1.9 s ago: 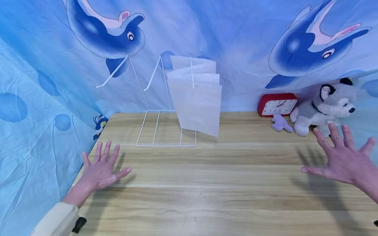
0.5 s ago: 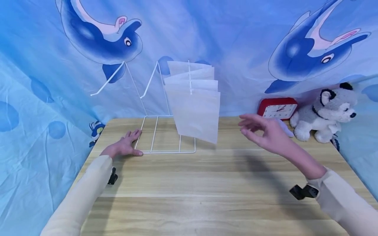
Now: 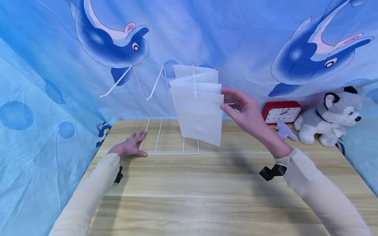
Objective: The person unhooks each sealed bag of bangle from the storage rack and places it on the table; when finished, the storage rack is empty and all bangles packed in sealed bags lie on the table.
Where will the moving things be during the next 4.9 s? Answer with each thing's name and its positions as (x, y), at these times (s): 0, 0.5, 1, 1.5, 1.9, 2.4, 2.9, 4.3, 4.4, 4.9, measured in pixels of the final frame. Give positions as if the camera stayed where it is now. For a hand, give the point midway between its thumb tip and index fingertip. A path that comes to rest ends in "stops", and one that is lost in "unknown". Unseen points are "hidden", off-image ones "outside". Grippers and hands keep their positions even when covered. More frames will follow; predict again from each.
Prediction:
white sealed bag with pale bangle: (201, 117) (201, 117) (200, 119) (200, 124) (204, 128) (227, 135) (272, 148) (344, 176) (337, 174) (322, 179)
right hand: (218, 99) (205, 94) (203, 94) (206, 97) (212, 101) (239, 107) (288, 120) (357, 145) (348, 142) (318, 143)

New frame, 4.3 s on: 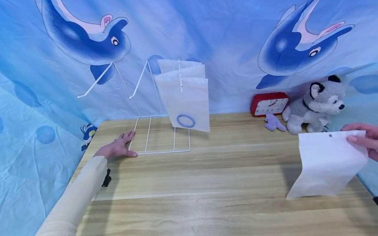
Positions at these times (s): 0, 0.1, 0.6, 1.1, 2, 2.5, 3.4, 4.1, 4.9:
white sealed bag with pale bangle: (328, 165) (321, 164) (307, 169) (305, 168) (304, 170) (308, 184) stops
right hand: (341, 134) (333, 131) (305, 134) (300, 136) (303, 137) (286, 128) (216, 96) (195, 84) (191, 82)

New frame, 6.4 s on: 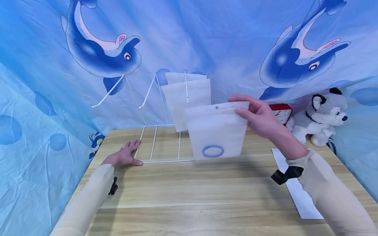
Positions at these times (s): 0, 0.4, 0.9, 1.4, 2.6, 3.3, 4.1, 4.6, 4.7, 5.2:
sealed bag with blue bangle: (216, 131) (236, 139) (252, 148) (248, 146) (249, 150) (249, 151) (249, 152) stops
right hand: (230, 105) (251, 114) (265, 120) (255, 116) (252, 124) (256, 126) (255, 128) (257, 123) (253, 121) (222, 107)

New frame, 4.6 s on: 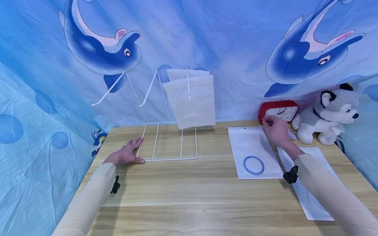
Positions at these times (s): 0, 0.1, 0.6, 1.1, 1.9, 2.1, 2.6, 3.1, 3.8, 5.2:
sealed bag with white bangle: (192, 102) (192, 102) (192, 102) (192, 102) (192, 103) (192, 103) (194, 110) (196, 121) (203, 136) (212, 176)
right hand: (262, 121) (258, 119) (225, 105) (214, 85) (199, 78) (198, 78) (199, 83) (203, 93) (217, 108) (225, 146)

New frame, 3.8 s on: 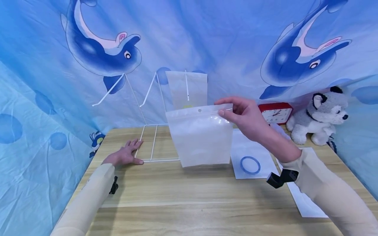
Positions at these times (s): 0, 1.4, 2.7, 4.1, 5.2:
sealed bag with white bangle: (201, 136) (210, 174) (212, 190) (214, 198) (212, 197)
right hand: (215, 108) (222, 145) (215, 156) (215, 163) (211, 101)

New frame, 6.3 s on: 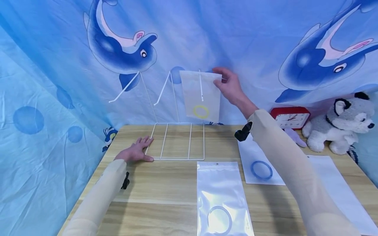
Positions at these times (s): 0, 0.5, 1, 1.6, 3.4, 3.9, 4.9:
sealed bag with yellow bangle: (201, 96) (201, 97) (201, 105) (202, 115) (166, 165) (166, 189) (168, 199)
right hand: (210, 74) (210, 75) (212, 81) (214, 90) (183, 147) (179, 156) (178, 164)

